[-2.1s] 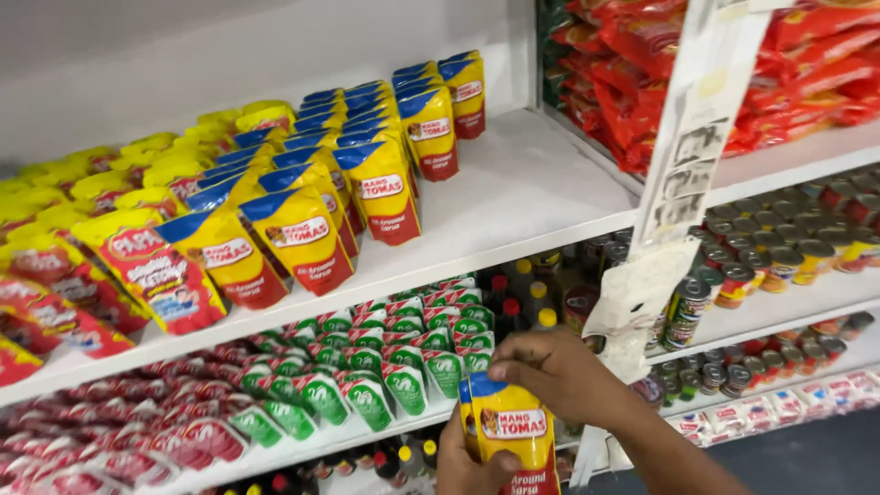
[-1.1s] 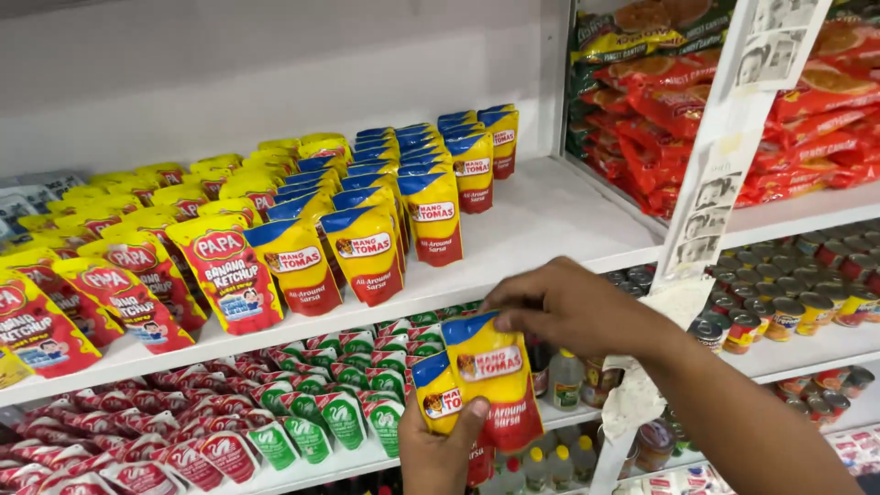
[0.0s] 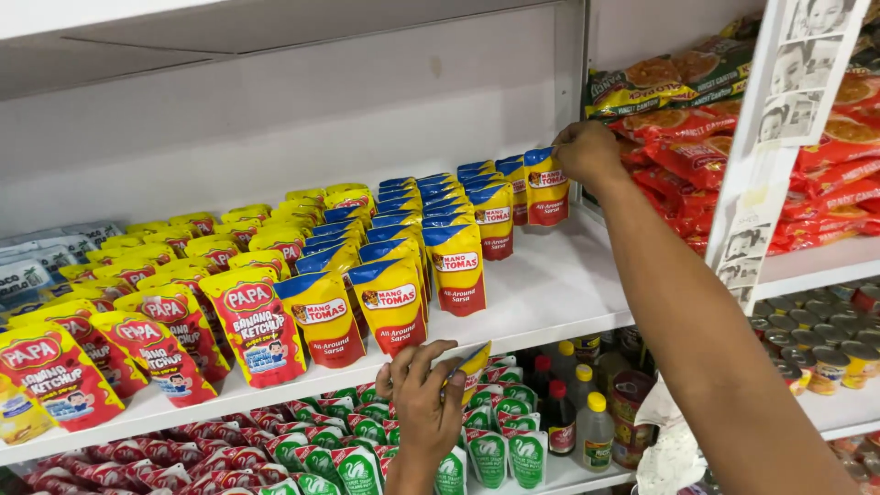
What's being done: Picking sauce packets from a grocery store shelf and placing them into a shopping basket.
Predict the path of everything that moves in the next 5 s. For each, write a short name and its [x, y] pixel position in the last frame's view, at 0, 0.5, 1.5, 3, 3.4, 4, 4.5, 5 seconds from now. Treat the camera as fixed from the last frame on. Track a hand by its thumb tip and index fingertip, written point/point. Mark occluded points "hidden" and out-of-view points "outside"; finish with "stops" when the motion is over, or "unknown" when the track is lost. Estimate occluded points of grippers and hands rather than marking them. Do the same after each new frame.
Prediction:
yellow Mang Tomas sauce pouch: [546, 187] [538, 201] [530, 201] [539, 202] stops
yellow Mang Tomas sauce pouch: [472, 368] [479, 372] [479, 376] [515, 455] [516, 417] [580, 187] [573, 186] [565, 195]
left hand: [460, 373]/[460, 364] [465, 370]/[464, 367] [468, 369]/[462, 368] [459, 404]/[474, 448] [482, 361]/[485, 394] [519, 339]/[512, 337] [523, 339]/[512, 332] [528, 339]/[512, 330]
right hand: [557, 151]/[559, 147] [546, 165]/[546, 164] [539, 165]/[540, 162] [518, 408]/[538, 420] [538, 380]/[554, 367] [585, 148]/[581, 139] [584, 140]/[587, 134] [573, 150]/[576, 149]

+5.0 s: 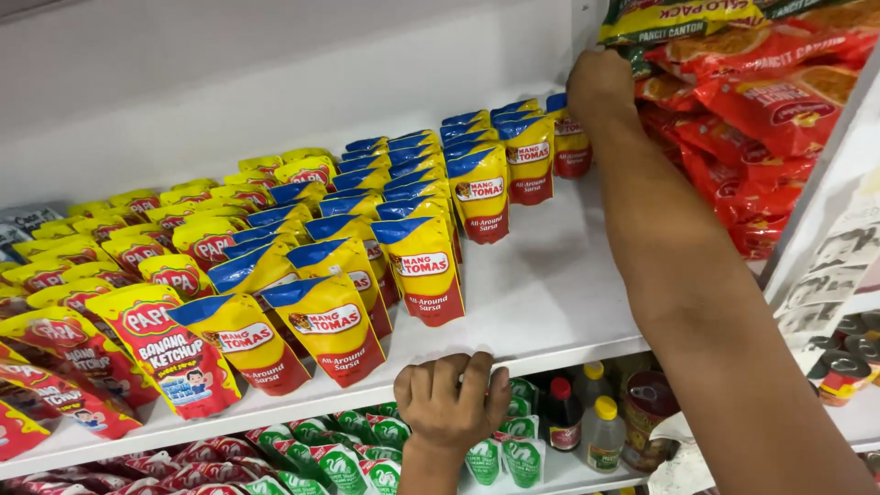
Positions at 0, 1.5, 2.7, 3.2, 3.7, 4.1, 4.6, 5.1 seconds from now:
yellow Mang Tomas sauce pouch: [569, 138] [547, 119] hidden hidden hidden hidden hidden hidden
left hand: [499, 364]/[480, 349] [479, 381]/[471, 365] outside outside outside outside outside outside
right hand: [583, 77]/[587, 75] [562, 135]/[573, 116] outside outside outside outside outside outside

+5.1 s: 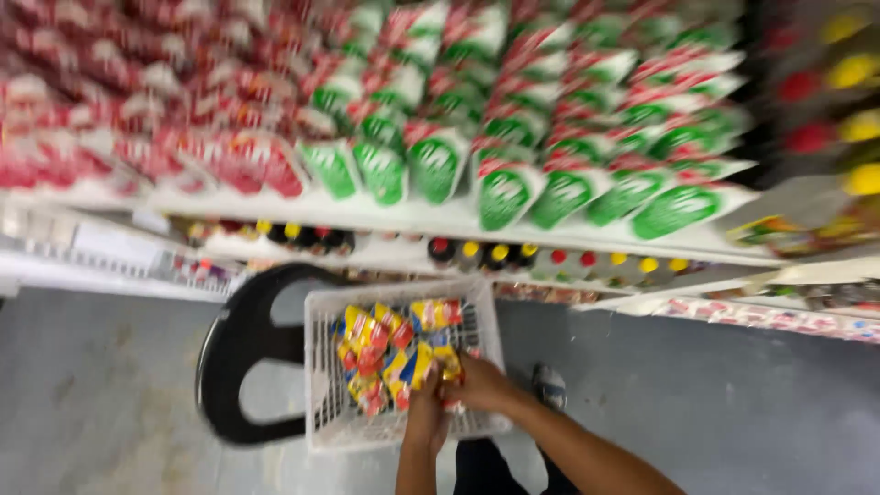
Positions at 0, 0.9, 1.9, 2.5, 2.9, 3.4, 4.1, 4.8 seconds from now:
yellow Mang Tomas sauce pouch: [445, 368] [708, 386] outside hidden outside outside outside outside
yellow Mang Tomas sauce pouch: [418, 368] [672, 363] outside outside outside outside outside outside
left hand: [432, 366]/[446, 358] [712, 343]/[694, 296] outside outside outside outside outside outside
right hand: [441, 388]/[443, 364] [740, 400]/[723, 313] outside unknown

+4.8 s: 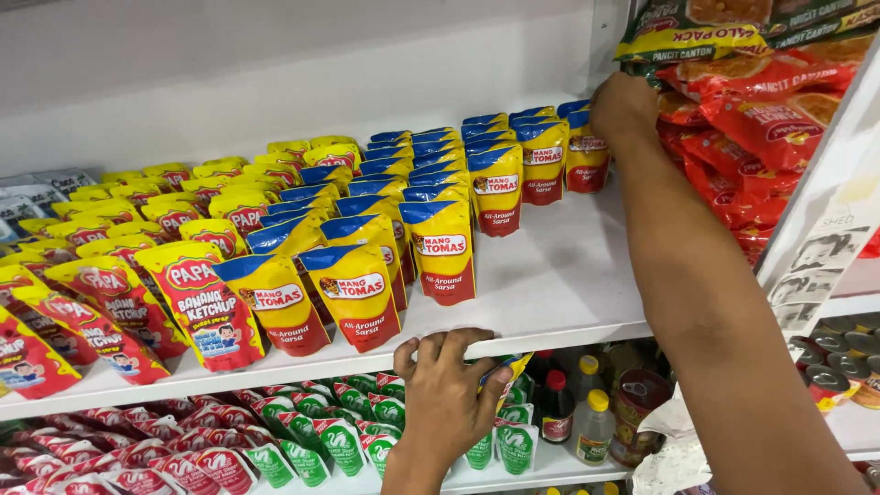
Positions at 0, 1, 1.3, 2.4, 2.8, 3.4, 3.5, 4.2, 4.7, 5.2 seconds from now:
yellow Mang Tomas sauce pouch: [586, 151] [601, 141] stops
yellow Mang Tomas sauce pouch: [506, 374] [509, 409] [523, 386] [578, 249] [537, 204] [528, 207] [524, 210] [513, 253] stops
yellow Mang Tomas sauce pouch: [443, 252] [443, 252] [443, 252] [443, 252] [443, 252] [443, 252] [443, 252] [443, 252] [450, 264] [453, 269]
left hand: [506, 369]/[496, 366] [492, 369]/[494, 332] [507, 369]/[501, 347] [521, 406]/[514, 389] [521, 396]/[516, 382] [527, 396]/[520, 385] [528, 398]/[520, 387] [534, 411]/[521, 396] stops
right hand: [601, 100]/[603, 99] [499, 369]/[490, 340] [521, 349]/[517, 333] [558, 208]/[550, 195] [538, 159]/[525, 148] [520, 168]/[507, 161] [518, 171]/[508, 163] [463, 185]/[471, 171] [453, 220]/[452, 206] [461, 221]/[463, 214]

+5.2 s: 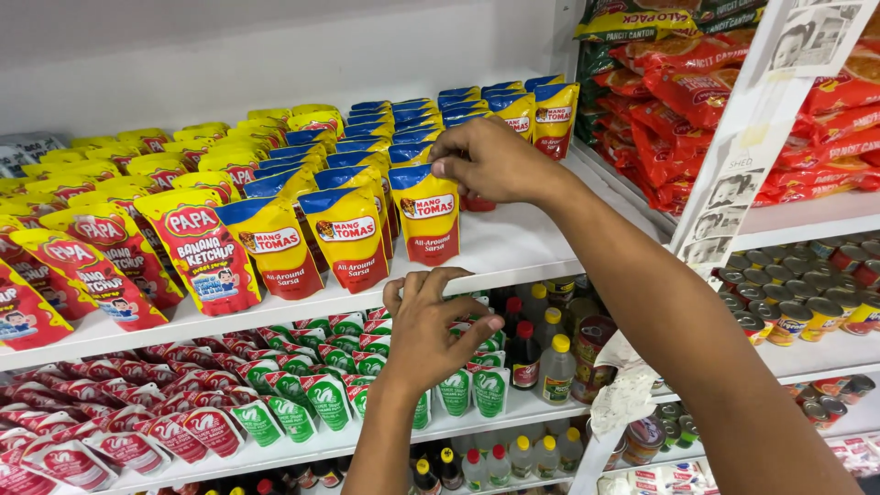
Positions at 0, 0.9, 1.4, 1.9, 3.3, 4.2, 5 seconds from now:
yellow Mang Tomas sauce pouch: [428, 213] [426, 262] stops
left hand: [500, 327]/[483, 319] [487, 397]/[474, 379] unknown
right hand: [434, 166]/[435, 163] [459, 203]/[464, 197] unknown

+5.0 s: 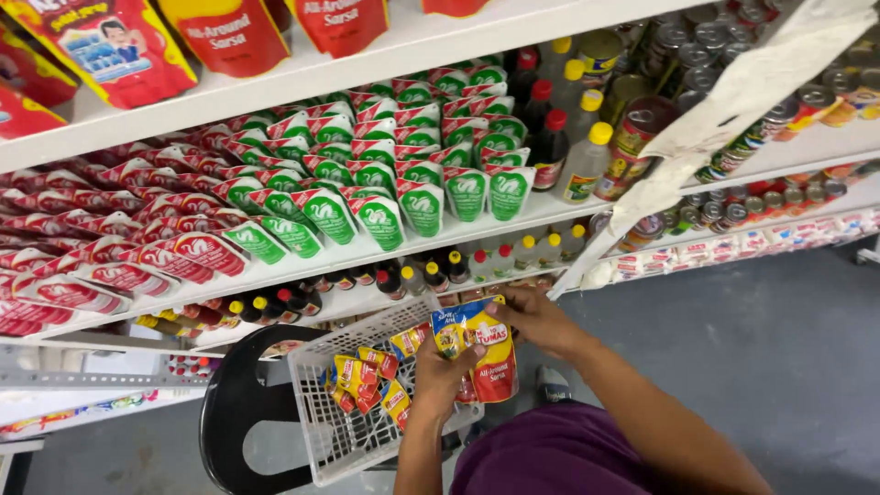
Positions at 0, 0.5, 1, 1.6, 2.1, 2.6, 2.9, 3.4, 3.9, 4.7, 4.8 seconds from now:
yellow Mang Tomas sauce pouch: [488, 346] [544, 275] outside outside outside outside outside stops
yellow Mang Tomas sauce pouch: [450, 338] [467, 289] [446, 121] [449, 178] [449, 186] [465, 183] [486, 205] [542, 258] [537, 235] [603, 70] outside
left hand: [480, 346]/[471, 326] [463, 284]/[461, 275] [437, 141]/[428, 122] [447, 154]/[429, 143] [447, 161]/[428, 152] [459, 153]/[441, 135] [454, 168]/[478, 177] [487, 188]/[492, 235] [495, 171]/[486, 207] [600, 157]/[527, 106] [579, 124]/[502, 60]
right hand: [490, 307]/[484, 310] [558, 248]/[554, 240] outside outside outside outside outside [529, 200]/[551, 191] [548, 174]/[557, 155] outside outside

